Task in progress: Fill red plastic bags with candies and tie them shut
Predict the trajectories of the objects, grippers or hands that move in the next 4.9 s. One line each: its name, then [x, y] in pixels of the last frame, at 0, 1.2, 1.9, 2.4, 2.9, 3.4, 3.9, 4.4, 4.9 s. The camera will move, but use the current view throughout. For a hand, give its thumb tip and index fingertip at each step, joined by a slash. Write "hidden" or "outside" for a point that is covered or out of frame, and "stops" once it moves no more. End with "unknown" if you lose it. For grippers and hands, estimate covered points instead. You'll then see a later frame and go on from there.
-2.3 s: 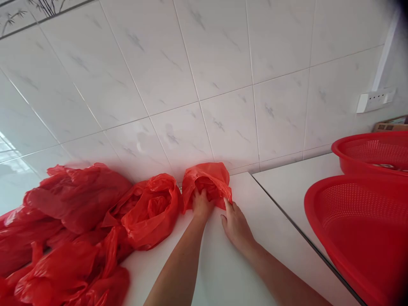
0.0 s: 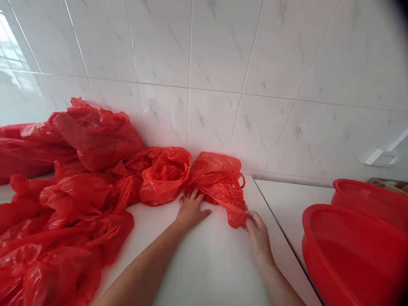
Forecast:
red plastic bag: [229, 201] [237, 231] [235, 222] [231, 220] [230, 228] [223, 248] [226, 249] [227, 238] [223, 236]
left hand: [208, 212]/[206, 195] [199, 198]/[198, 194] [193, 197]/[196, 207] [202, 203]/[209, 210] [205, 196]/[203, 202] [211, 247]/[222, 243] [210, 243]/[215, 247] [202, 232]/[197, 206] [199, 230]/[189, 210]
right hand: [245, 217]/[240, 213] [260, 221]/[251, 220] [273, 214]/[269, 215] [254, 228]/[250, 221] unknown

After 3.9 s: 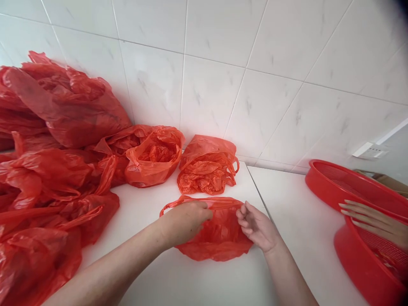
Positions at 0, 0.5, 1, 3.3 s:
red plastic bag: [214, 229] [215, 220] [212, 217] [220, 225]
left hand: [198, 224]/[203, 228] [191, 214]/[187, 189] [187, 213]/[179, 192] [187, 217]/[186, 207]
right hand: [244, 203]/[243, 212] [254, 197]/[244, 194] [369, 279]/[369, 262] [336, 216]/[340, 209]

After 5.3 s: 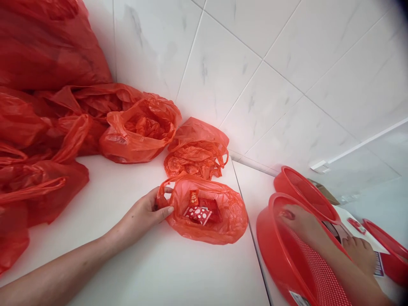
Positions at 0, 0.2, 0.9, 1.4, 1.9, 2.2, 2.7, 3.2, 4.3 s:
red plastic bag: [206, 211] [206, 212] [197, 213] [201, 215] [200, 216] [207, 212] [219, 212] [237, 203] [255, 219]
handful of red-wrapped candies: [288, 215] [275, 197] [201, 202] [205, 202] [204, 202] [205, 203] hidden hidden hidden
left hand: [176, 207]/[177, 190] [176, 208]/[177, 191] [172, 210]/[176, 193] [174, 209]/[175, 192] [172, 210]/[174, 193] [172, 208]/[174, 191] [170, 201]/[171, 189] [162, 136]/[157, 146] [230, 180]/[234, 168]
right hand: [296, 212]/[300, 219] [273, 199]/[271, 200] [241, 198]/[249, 188] [237, 212]/[236, 206] [231, 220]/[229, 212] [246, 211]/[247, 205] [288, 179]/[283, 184] [292, 154]/[280, 172] [222, 164]/[219, 188]

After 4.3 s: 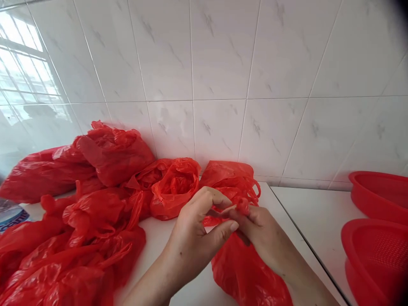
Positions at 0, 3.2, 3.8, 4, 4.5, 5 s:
red plastic bag: [245, 268] [122, 213] [128, 212] stops
red plastic bag: hidden hidden [226, 204] [222, 215] [223, 226] [206, 224]
crumpled red plastic bag: hidden hidden hidden hidden [261, 220] [266, 195]
left hand: [236, 225]/[235, 213] [111, 243]/[121, 217] [186, 247]/[188, 223] [213, 230]/[194, 207] [187, 226]/[179, 219] [176, 224]/[176, 220]

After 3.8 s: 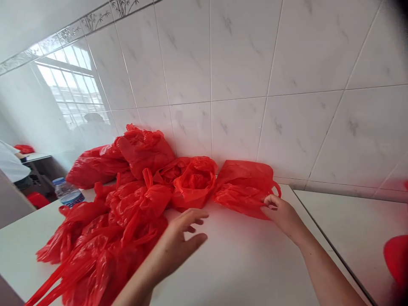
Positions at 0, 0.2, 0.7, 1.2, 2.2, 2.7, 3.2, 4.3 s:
red plastic bag: [242, 201] [238, 209] [239, 221] [222, 218] [231, 251] [260, 218] [215, 219] [231, 228]
crumpled red plastic bag: hidden hidden [279, 218] [285, 194] [290, 214] stops
left hand: [204, 233]/[206, 213] [229, 222]/[211, 200] [204, 218]/[197, 210] [195, 215]/[195, 211] unknown
right hand: [262, 208]/[268, 210] [263, 216]/[268, 215] [279, 205]/[287, 208] [326, 187]/[329, 189] [237, 224]/[238, 226] [281, 191]/[277, 184] [236, 215]/[231, 195] [235, 243]/[231, 242]

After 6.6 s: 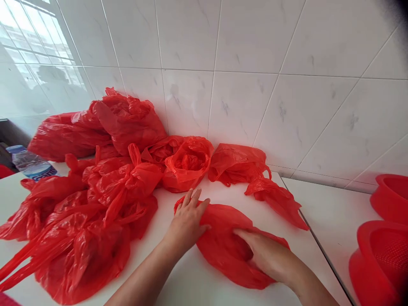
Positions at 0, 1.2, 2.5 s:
red plastic bag: [229, 241] [230, 247] [242, 243]
left hand: [208, 224]/[213, 202] [201, 199]/[198, 208] [214, 215]/[220, 212]
right hand: [250, 257]/[236, 245] [254, 272]/[242, 254] [288, 210]/[278, 213]

